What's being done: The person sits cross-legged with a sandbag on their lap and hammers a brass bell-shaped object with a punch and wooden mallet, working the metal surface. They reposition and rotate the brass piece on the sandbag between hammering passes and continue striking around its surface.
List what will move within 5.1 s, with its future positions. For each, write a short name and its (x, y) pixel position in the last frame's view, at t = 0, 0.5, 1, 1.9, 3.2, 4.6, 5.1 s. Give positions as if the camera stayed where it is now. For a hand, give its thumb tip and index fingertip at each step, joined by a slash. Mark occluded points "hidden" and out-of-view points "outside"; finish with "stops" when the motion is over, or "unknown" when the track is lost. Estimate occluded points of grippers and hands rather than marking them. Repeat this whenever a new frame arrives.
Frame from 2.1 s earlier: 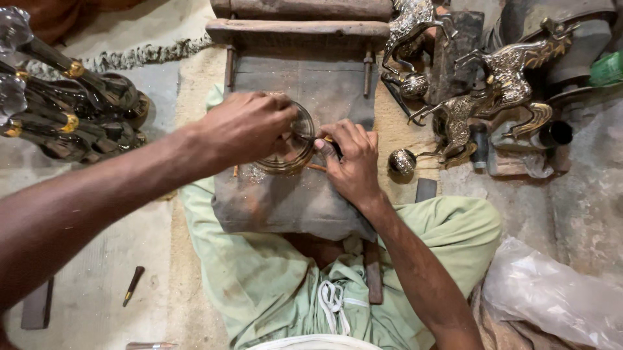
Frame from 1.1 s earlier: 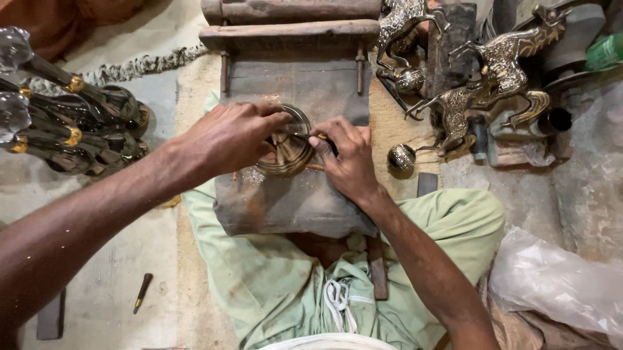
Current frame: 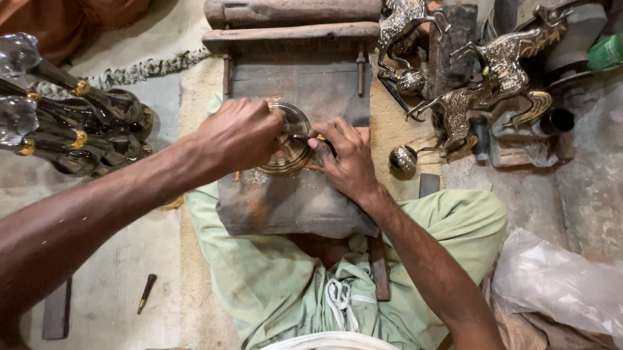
left hand: (271, 142)/(263, 134) (276, 136)/(294, 120) (281, 133)/(298, 117) (285, 140)/(303, 122) (261, 136)/(294, 119) (287, 130)/(285, 125) (282, 131)/(274, 130)

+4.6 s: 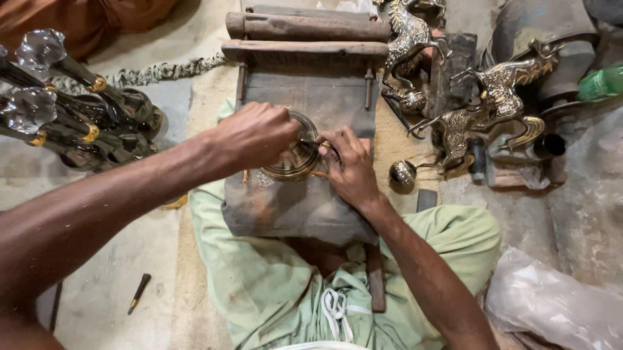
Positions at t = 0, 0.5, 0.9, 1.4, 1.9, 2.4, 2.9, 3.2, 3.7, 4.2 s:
left hand: (296, 141)/(294, 136) (290, 142)/(282, 140) (273, 150)/(303, 125) (274, 143)/(308, 132) (299, 153)/(279, 137) (300, 142)/(290, 134) (297, 148)/(274, 135) (303, 149)/(286, 138) (284, 139)/(307, 129) (291, 138)/(302, 125)

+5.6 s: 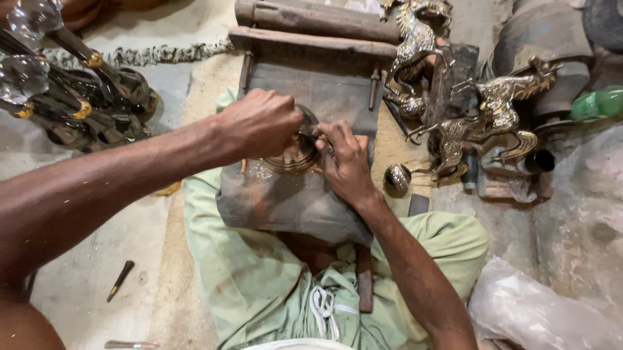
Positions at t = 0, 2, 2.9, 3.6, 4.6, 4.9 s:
small metal engraving punch: (318, 138) (340, 131) (446, 278) hidden hidden hidden
wooden mallet stick: (365, 279) (365, 279) (365, 279) (398, 307) (351, 314) (352, 321)
right hand: (317, 143)/(316, 130) (340, 132)/(342, 123) (446, 273)/(462, 255) (395, 318)/(387, 296) outside outside/(372, 340)

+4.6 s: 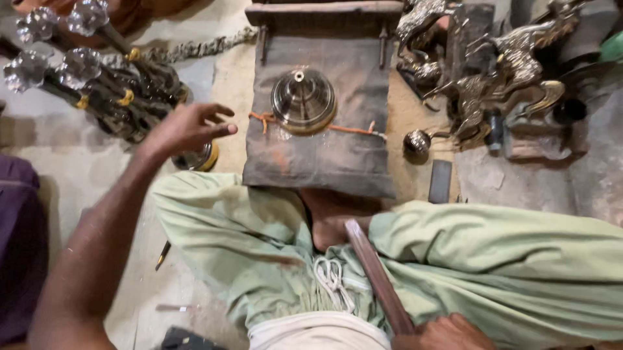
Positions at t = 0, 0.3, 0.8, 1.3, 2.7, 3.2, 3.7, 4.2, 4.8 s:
brass bell-shaped cone: (303, 99) (303, 99) (303, 99) (303, 99) (294, 140) (295, 143) (296, 145) (306, 108) (308, 124)
wooden clamp with bolts: (323, 10) (323, 10) outside outside (309, 17) stops
wooden mallet stick: (380, 277) (379, 277) (416, 244) stops
orange brick piece: hidden hidden hidden hidden outside outside outside outside (347, 70)
left hand: (247, 124)/(240, 107) (260, 107)/(260, 103) (247, 60)/(276, 79) (265, 73)/(286, 73) (327, 156)/(326, 142) unknown
right hand: outside (416, 311)/(402, 297) (395, 96)/(372, 99) (372, 86)/(365, 86) outside outside outside outside (367, 116)/(337, 43)

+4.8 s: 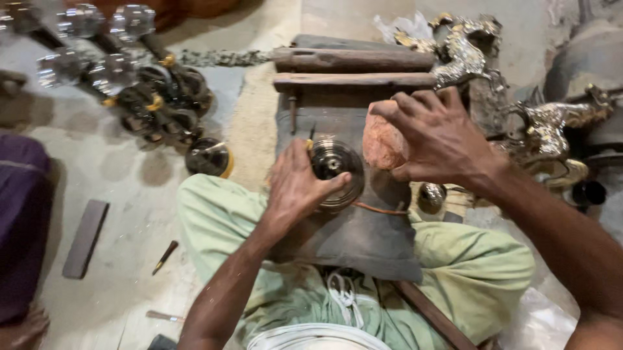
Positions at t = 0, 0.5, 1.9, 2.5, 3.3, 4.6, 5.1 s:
brass bell-shaped cone: (333, 172) (284, 146) (468, 168) (360, 157) (360, 154) (349, 173) (352, 174)
small metal engraving punch: (311, 140) hidden (386, 108) (353, 108) (307, 108) (304, 151) (219, 156)
orange brick piece: (385, 136) (350, 146) (394, 142) (335, 191) (327, 209) stops
orange cord: (368, 207) (368, 207) (368, 207) (368, 207) (357, 140) (349, 151) (328, 194)
left hand: (346, 179)/(306, 150) (284, 154)/(245, 146) (387, 172)/(381, 109) (337, 210)/(311, 145) (336, 136)/(316, 115) (323, 189)/(305, 168) (252, 156)/(232, 158)
right hand: (395, 180)/(379, 105) (357, 163)/(344, 114) (512, 174)/(528, 171) (375, 122)/(383, 107) (377, 187)/(402, 164) (360, 204)/(375, 154) (430, 213)/(430, 212)

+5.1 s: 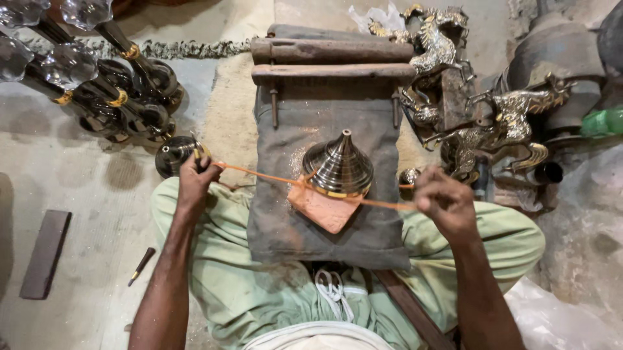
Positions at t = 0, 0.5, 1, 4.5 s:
orange cord: (316, 189) (318, 187) (319, 189) (336, 175)
left hand: (234, 153)/(212, 157) (263, 163)/(258, 169) (325, 135)/(326, 136) (291, 273)/(288, 229)
right hand: (417, 201)/(416, 200) (392, 199)/(390, 192) (375, 186)/(376, 164) (486, 310)/(496, 277)

